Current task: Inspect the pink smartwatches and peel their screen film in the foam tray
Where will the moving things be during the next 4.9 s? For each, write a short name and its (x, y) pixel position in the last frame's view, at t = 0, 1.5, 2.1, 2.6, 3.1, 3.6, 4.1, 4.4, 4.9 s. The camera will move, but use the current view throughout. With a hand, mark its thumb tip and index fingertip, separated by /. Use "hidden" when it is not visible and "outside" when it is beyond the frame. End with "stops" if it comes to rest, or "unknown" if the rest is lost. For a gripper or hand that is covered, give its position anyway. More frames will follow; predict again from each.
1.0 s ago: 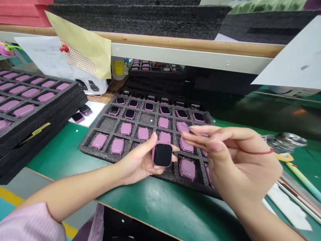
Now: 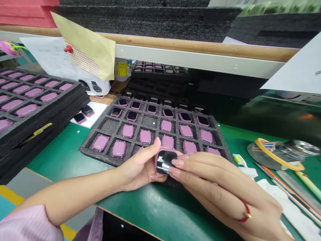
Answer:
pink smartwatch: (165, 161) (155, 115) hidden hidden (148, 120) stops
pink smartwatch: (132, 116) (132, 116) (131, 115) (113, 111) (119, 98) (134, 98) (141, 93) (161, 116) (167, 129)
pink smartwatch: (116, 112) (116, 112) (116, 112) (113, 115) (119, 102) (133, 101) (137, 94) (152, 114) (158, 127)
pink smartwatch: (123, 102) (123, 102) (123, 102) (120, 104) (118, 105) (133, 105) (135, 96) (146, 114) (151, 127)
pink smartwatch: (136, 105) (136, 105) (136, 105) (135, 106) (134, 107) (133, 107) (132, 99) (138, 114) (143, 127)
left hand: (164, 136)/(177, 158) (186, 168)/(174, 177) (181, 189)/(173, 190) (177, 195)/(175, 194) (175, 196)/(169, 189) (175, 198)/(178, 195) (177, 185)/(174, 190) (179, 172)/(173, 154) unknown
right hand: (189, 180)/(171, 171) (152, 123)/(153, 111) (129, 117)/(131, 111) (112, 113)/(112, 104) (118, 101)/(118, 95) (126, 96)/(128, 91) (132, 101)/(139, 93) (141, 127)/(150, 105) unknown

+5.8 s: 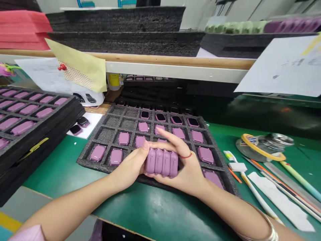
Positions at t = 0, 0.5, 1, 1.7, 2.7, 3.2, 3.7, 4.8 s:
pink smartwatch: (174, 165) (174, 165) (173, 167) (171, 169) (175, 163) (176, 165) (172, 169) (171, 171)
pink smartwatch: (166, 163) (167, 163) (166, 165) (164, 167) (167, 162) (168, 163) (164, 163) (163, 170)
pink smartwatch: (159, 161) (159, 161) (158, 164) (155, 167) (159, 160) (160, 161) (156, 162) (155, 171)
pink smartwatch: (151, 161) (151, 160) (151, 164) (147, 168) (152, 159) (152, 159) (149, 162) (147, 173)
left hand: (154, 140)/(166, 151) (152, 140)/(166, 150) (160, 148)/(170, 153) (176, 185)/(173, 158) (177, 183)/(173, 157) (164, 163)/(165, 154) (170, 172)/(167, 152) (168, 179)/(173, 159)
right hand: (150, 170)/(158, 130) (149, 171)/(161, 128) (150, 171)/(162, 129) (183, 137)/(157, 127) (149, 170)/(166, 125) (147, 173)/(166, 123) (147, 174)/(163, 131) (168, 163)/(147, 137)

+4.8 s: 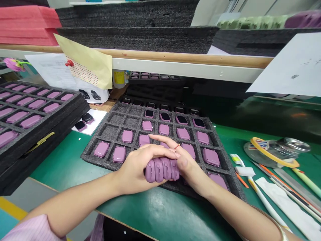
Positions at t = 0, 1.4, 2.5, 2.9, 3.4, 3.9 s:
pink smartwatch: (175, 170) (159, 155) (157, 158) (157, 158) (158, 157) (158, 154)
pink smartwatch: (167, 169) (148, 155) (145, 156) (145, 157) (146, 157) (148, 155)
pink smartwatch: (159, 169) (142, 155) stops
pink smartwatch: (150, 171) (136, 153) stops
clear screen film: hidden (170, 128) hidden hidden (177, 123) (158, 155)
left hand: (171, 178)/(177, 158) (149, 145)/(166, 150) (147, 143)/(166, 150) (147, 143)/(166, 151) (147, 143)/(168, 150) (148, 144)/(162, 149)
right hand: (173, 162)/(150, 135) (174, 157)/(183, 142) (154, 168)/(158, 143) (155, 168)/(158, 143) (177, 159)/(183, 133) (168, 175)/(152, 168)

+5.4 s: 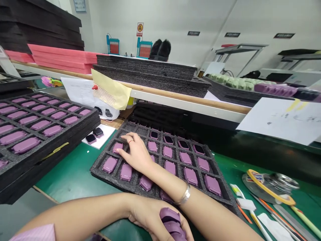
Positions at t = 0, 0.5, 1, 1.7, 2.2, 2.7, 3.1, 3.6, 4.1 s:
pink smartwatch: hidden (172, 205) (164, 171) (168, 173) (167, 174) (168, 176) (168, 176) (166, 179) (170, 178)
pink smartwatch: hidden (161, 197) (155, 170) (158, 174) (156, 175) (157, 176) (157, 176) (156, 174) (155, 178)
pink smartwatch: hidden hidden (151, 172) (153, 176) (152, 176) (152, 176) (152, 176) (152, 174) (151, 179)

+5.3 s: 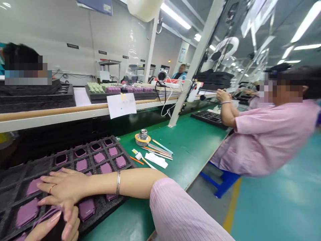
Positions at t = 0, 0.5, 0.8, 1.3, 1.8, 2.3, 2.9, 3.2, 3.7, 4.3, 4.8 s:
pink smartwatch: hidden hidden hidden (46, 211) (43, 211) (46, 214) (48, 214) (45, 214) (42, 216) (43, 219) (58, 186)
pink smartwatch: hidden hidden hidden (37, 229) (32, 231) (34, 232) (36, 233) (31, 234) (28, 235) (31, 236) (37, 229)
right hand: (42, 206)/(37, 188) (47, 196)/(48, 185) (57, 169)/(66, 181) (49, 236)/(38, 197) (52, 212)/(52, 214) (52, 230)/(44, 197) (52, 231)/(43, 201) (58, 215)/(46, 183) (69, 216)/(33, 229) (50, 232)/(37, 204) (56, 195)/(51, 181)

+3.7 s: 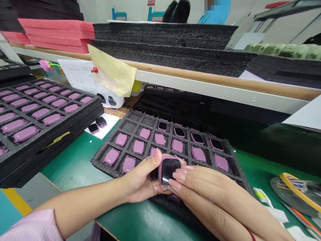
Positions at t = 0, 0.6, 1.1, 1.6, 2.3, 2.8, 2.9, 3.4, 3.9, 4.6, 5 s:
pink smartwatch: (170, 171) (168, 173) (177, 151) (145, 121) stops
pink smartwatch: (154, 172) (152, 172) (157, 172) (172, 206) (166, 167) (170, 172) (169, 172) (169, 172) (169, 178) (169, 171) (151, 132)
clear screen film: hidden hidden hidden hidden hidden (193, 148) (190, 138) (175, 173) hidden hidden hidden
left hand: (161, 147)/(180, 170) (161, 145)/(177, 170) (162, 145)/(173, 174) (185, 174)/(191, 217) (165, 146)/(175, 164) (166, 148)/(187, 171) (166, 148)/(187, 171) (165, 147)/(177, 171) (173, 158)/(178, 178) (171, 149)/(181, 167) (197, 185)/(181, 190)
right hand: (197, 203)/(173, 184) (163, 184)/(171, 158) (171, 156)/(171, 140) (145, 122)/(146, 116) (165, 180)/(172, 177) (208, 150)/(209, 155) (201, 150)/(206, 148) (189, 186)/(183, 181) (161, 188)/(168, 160) (166, 180)/(170, 160) (146, 135)/(149, 127)

